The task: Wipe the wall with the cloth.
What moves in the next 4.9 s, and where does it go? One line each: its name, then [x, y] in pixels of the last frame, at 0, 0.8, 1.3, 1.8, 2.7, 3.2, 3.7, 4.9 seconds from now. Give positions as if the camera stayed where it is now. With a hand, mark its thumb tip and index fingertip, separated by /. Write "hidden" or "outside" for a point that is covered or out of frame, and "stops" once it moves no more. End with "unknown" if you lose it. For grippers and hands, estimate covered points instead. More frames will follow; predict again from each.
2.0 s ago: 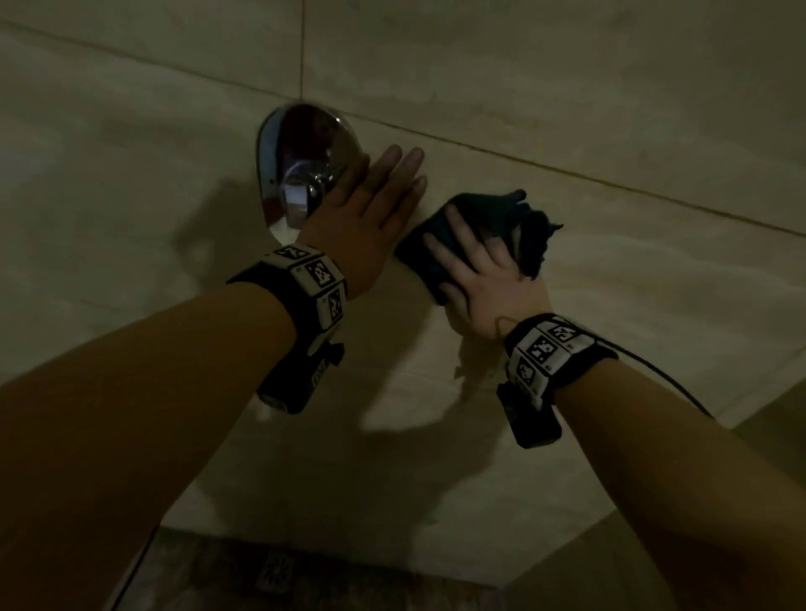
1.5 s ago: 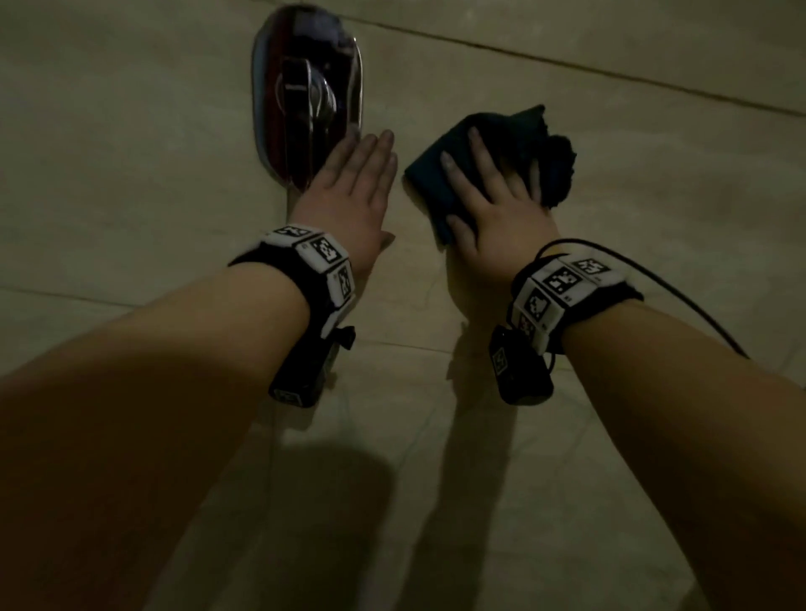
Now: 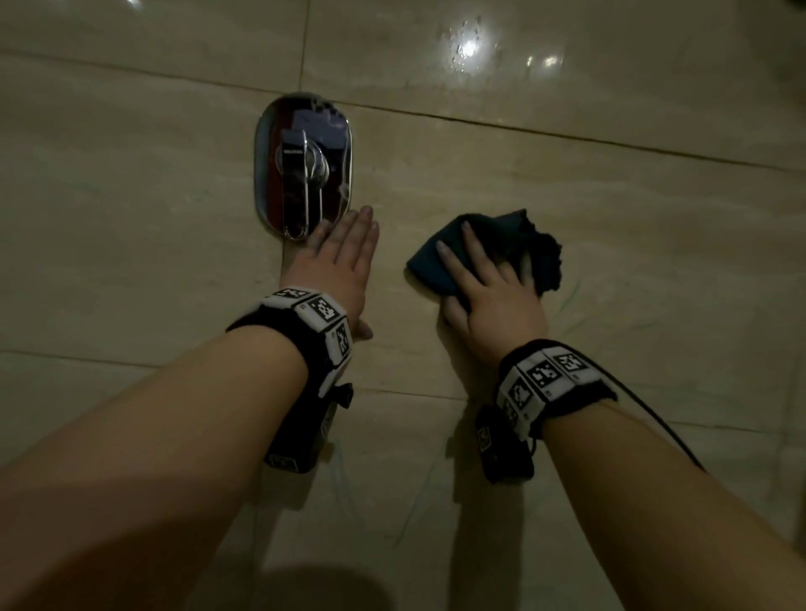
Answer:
dark teal cloth: [486, 257] [544, 271] [552, 349] [602, 279] [640, 304] [650, 381] [698, 321] [756, 336]
left hand: [373, 328]/[368, 215] [404, 351]/[436, 230] [446, 351]/[459, 232] [457, 360]/[485, 245] [518, 361]/[527, 249] [551, 362]/[567, 255] [560, 373]/[589, 263] [609, 391]/[632, 280]
right hand: [446, 294]/[441, 240] [504, 301]/[504, 246] [505, 377]/[522, 326] [552, 298]/[562, 246] [592, 320]/[606, 269] [601, 395]/[616, 346] [647, 328]/[668, 283] [682, 335]/[719, 293]

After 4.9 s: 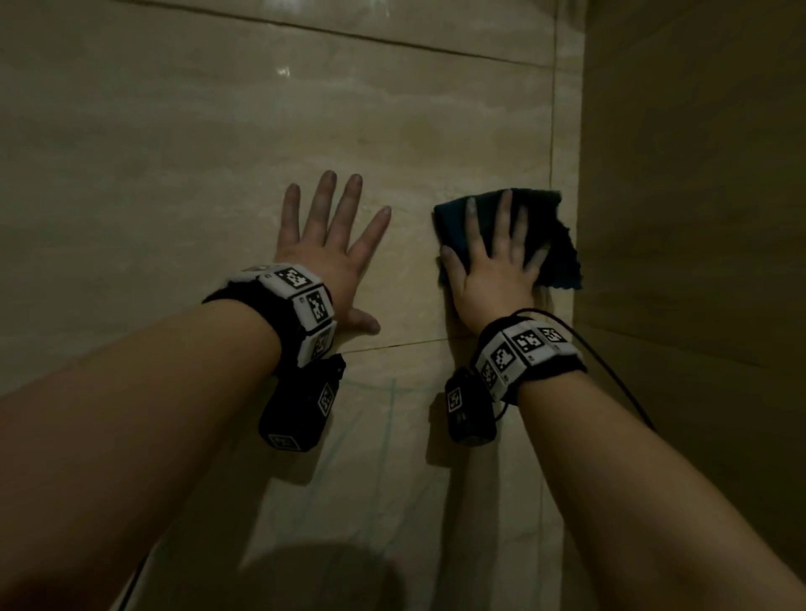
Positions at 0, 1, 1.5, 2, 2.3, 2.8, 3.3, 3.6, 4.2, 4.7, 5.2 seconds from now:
dark teal cloth: [504, 237] [503, 271] [503, 325] [525, 337] [521, 387] [504, 337] [484, 413] [465, 388] [453, 434] [434, 388] [409, 441]
left hand: [384, 321]/[381, 196] [387, 319]/[380, 196] [393, 321]/[381, 194] [392, 322]/[382, 198] [394, 322]/[381, 198] [391, 319]/[377, 209] [353, 386]/[362, 295] [332, 408]/[351, 322] [331, 411]/[346, 328] [323, 418]/[327, 317] [274, 442]/[267, 328]
right hand: [445, 248]/[472, 199] [457, 275]/[488, 220] [465, 321]/[495, 271] [492, 336]/[520, 289] [484, 383]/[515, 338] [466, 335]/[497, 282] [448, 405]/[487, 360] [431, 365]/[477, 333] [408, 433]/[445, 383] [394, 376]/[438, 331] [363, 439]/[400, 387]

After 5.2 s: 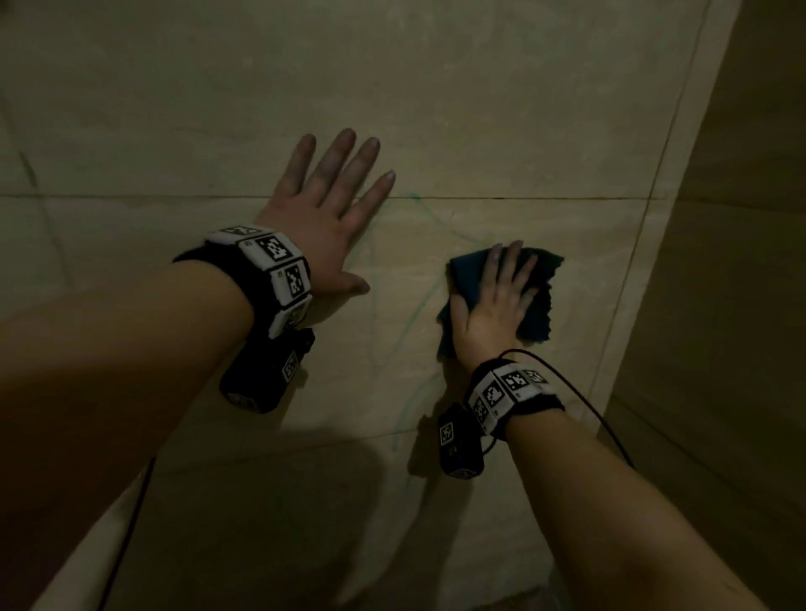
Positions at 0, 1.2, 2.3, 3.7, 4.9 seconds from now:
dark teal cloth: [499, 296] [445, 285] [394, 226] [336, 253] [238, 281]
left hand: [376, 280]/[383, 158] [331, 266]/[320, 143] [282, 267]/[273, 150] [190, 299]/[165, 130] [112, 323]/[77, 137]
right hand: [454, 291]/[492, 246] [396, 281]/[439, 229] [339, 220]/[382, 154] [282, 289]/[295, 214] [185, 323]/[180, 244]

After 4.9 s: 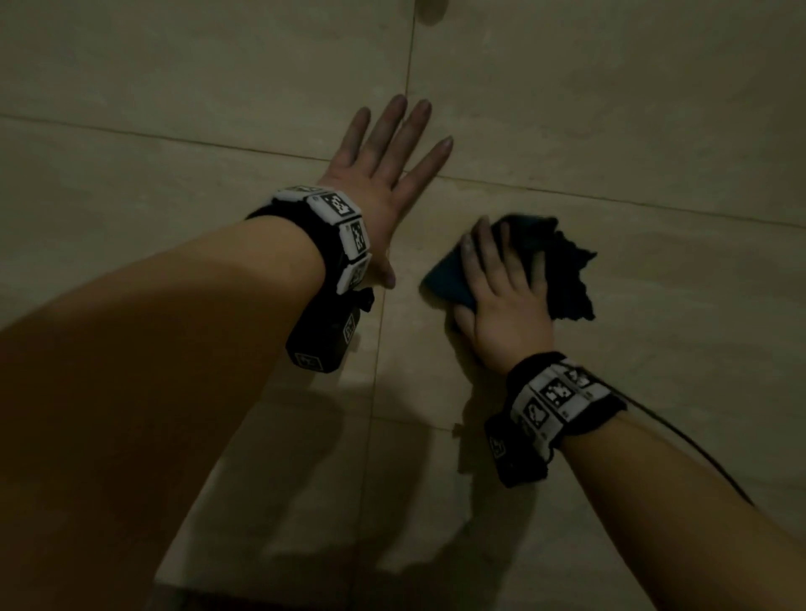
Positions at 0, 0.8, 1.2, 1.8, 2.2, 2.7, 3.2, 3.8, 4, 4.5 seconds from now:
dark teal cloth: [510, 270] [485, 288] [498, 153] [446, 259] [460, 225] [457, 261] [464, 245] [459, 248] [457, 251] [450, 362]
left hand: [399, 284]/[442, 126] [381, 288]/[399, 181] [326, 273]/[358, 193] [322, 275]/[338, 180] [376, 320]/[350, 213] [389, 328]/[350, 229] [388, 327]/[360, 230] [386, 311]/[357, 232] [376, 309]/[361, 234] [371, 291]/[352, 231]
right hand: [452, 297]/[467, 227] [443, 334]/[436, 262] [437, 185]/[457, 89] [408, 308]/[394, 240] [424, 275]/[416, 200] [416, 304]/[417, 239] [413, 294]/[408, 225] [397, 281]/[404, 221] [404, 285]/[406, 229] [401, 388]/[407, 339]

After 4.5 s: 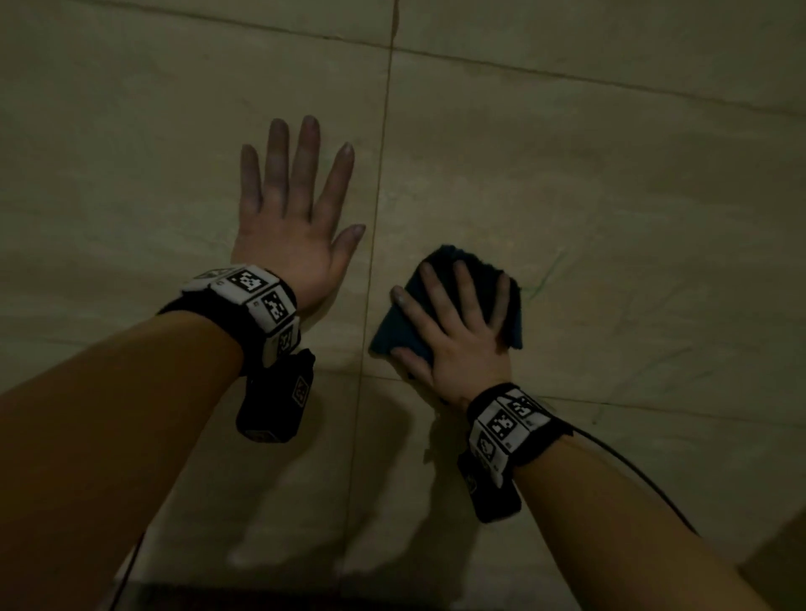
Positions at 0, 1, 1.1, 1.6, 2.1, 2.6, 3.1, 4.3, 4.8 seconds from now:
dark teal cloth: [452, 306] [538, 284] [539, 282] [563, 240] [559, 307] [631, 232] [617, 273] [641, 375] [728, 311]
left hand: [359, 219]/[333, 138] [468, 198]/[482, 121] [467, 199]/[481, 121] [470, 201]/[481, 122] [494, 213]/[483, 127] [496, 214]/[485, 129] [493, 214]/[480, 133] [571, 343]/[633, 208] [578, 347]/[637, 204]
right hand: [396, 339]/[402, 281] [480, 305]/[498, 249] [480, 302]/[500, 245] [506, 262]/[528, 204] [513, 325]/[529, 273] [558, 245]/[600, 185] [552, 281]/[587, 234] [582, 382]/[632, 329] [660, 313]/[707, 268]

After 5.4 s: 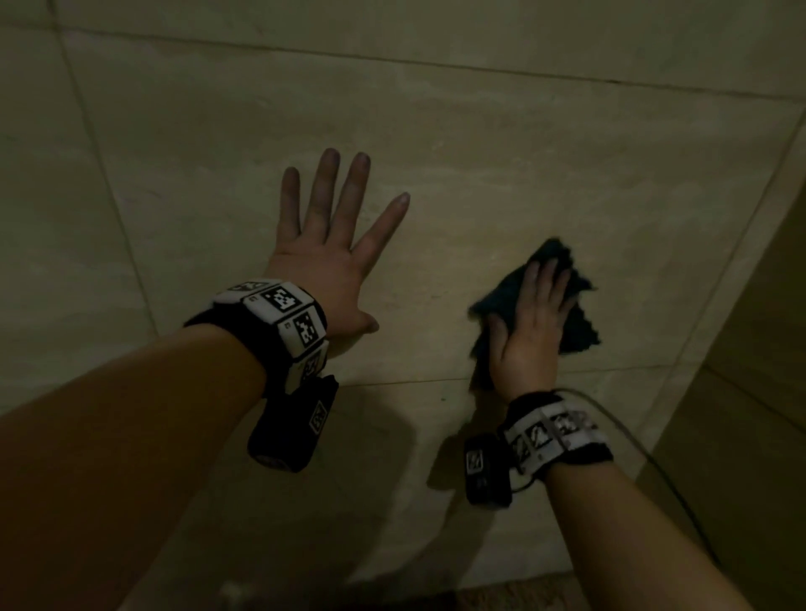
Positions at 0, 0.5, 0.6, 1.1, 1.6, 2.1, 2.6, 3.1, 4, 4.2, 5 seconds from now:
dark teal cloth: [534, 309] [546, 326] [542, 347] [596, 279] [570, 349] [628, 269] [608, 339] [665, 285] [680, 225] [653, 254] [589, 405]
left hand: [388, 328]/[395, 179] [396, 324]/[399, 178] [414, 319]/[418, 186] [464, 328]/[490, 200] [462, 327]/[490, 201] [462, 328]/[490, 204] [520, 316]/[566, 206] [523, 321]/[577, 207] [524, 318]/[572, 209] [522, 317]/[572, 210] [517, 323]/[569, 213]
right hand: [492, 301]/[536, 257] [501, 326]/[546, 285] [499, 348]/[541, 307] [549, 277]/[603, 229] [533, 347]/[577, 309] [595, 264]/[645, 225] [572, 325]/[628, 293] [632, 278]/[683, 242] [648, 210]/[701, 168] [613, 253]/[665, 208] [570, 387]/[618, 368]

